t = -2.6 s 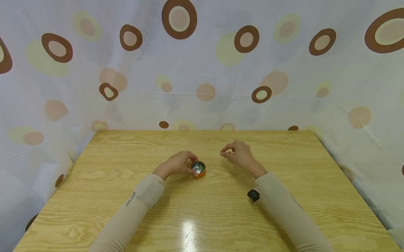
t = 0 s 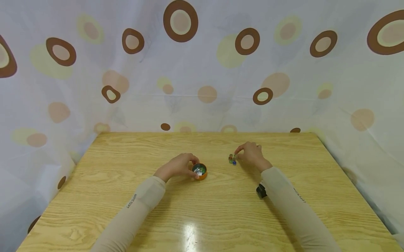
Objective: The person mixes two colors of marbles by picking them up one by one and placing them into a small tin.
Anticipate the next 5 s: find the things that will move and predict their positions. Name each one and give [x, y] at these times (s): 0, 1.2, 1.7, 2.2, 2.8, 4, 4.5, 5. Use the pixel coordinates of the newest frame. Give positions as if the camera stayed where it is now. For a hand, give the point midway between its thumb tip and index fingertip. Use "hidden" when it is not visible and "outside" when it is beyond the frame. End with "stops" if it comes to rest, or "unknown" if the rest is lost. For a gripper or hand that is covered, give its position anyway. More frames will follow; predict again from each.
yellow glass marble: [235, 157] [237, 155] [226, 156] [214, 160] [203, 166] hidden hidden hidden
right hand: [239, 153] [240, 154] [230, 154] [218, 158] [207, 164] [201, 168] [202, 169] [206, 166]

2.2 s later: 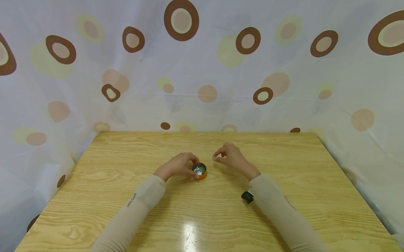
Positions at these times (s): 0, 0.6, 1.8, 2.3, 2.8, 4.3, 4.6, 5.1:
yellow glass marble: [214, 159] [203, 165] hidden hidden hidden hidden hidden hidden
right hand: [218, 157] [207, 163] [201, 168] [202, 168] [206, 165] [237, 157] [238, 158] [237, 161]

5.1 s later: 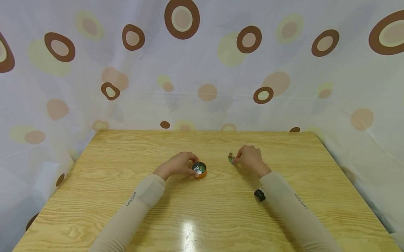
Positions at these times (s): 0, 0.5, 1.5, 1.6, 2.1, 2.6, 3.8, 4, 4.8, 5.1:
blue glass marble: [234, 162] [234, 161] [230, 161] [229, 162] [224, 161] [214, 161] [199, 166] [199, 166] stops
right hand: [237, 160] [237, 161] [234, 161] [233, 161] [228, 160] [218, 160] [204, 167] [206, 165] [220, 156] [228, 152]

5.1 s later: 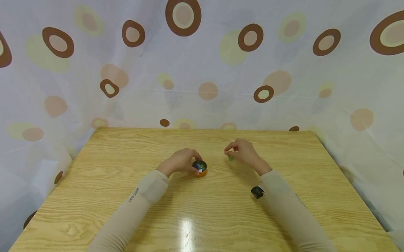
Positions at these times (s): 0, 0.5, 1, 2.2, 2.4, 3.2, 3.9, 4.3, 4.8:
yellow-green glass marble: [231, 158] [231, 158] [231, 159] [231, 158] [230, 158] [209, 161] [203, 164] hidden hidden
right hand: [229, 151] [234, 154] [234, 156] [234, 158] [234, 158] [213, 160] [206, 163] [206, 164] [211, 161]

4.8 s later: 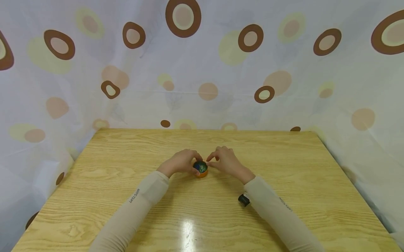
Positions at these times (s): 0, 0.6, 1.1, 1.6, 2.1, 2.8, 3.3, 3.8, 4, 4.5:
right hand: [211, 162] [223, 155] [234, 153] [237, 155] stops

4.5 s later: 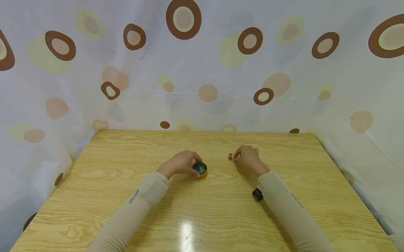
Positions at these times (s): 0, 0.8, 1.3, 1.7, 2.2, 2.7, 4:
amber glass marble: [234, 158] [215, 158] [203, 165] hidden hidden hidden hidden
right hand: [237, 158] [219, 157] [207, 164] [206, 164] [210, 162] [219, 157] [235, 157]

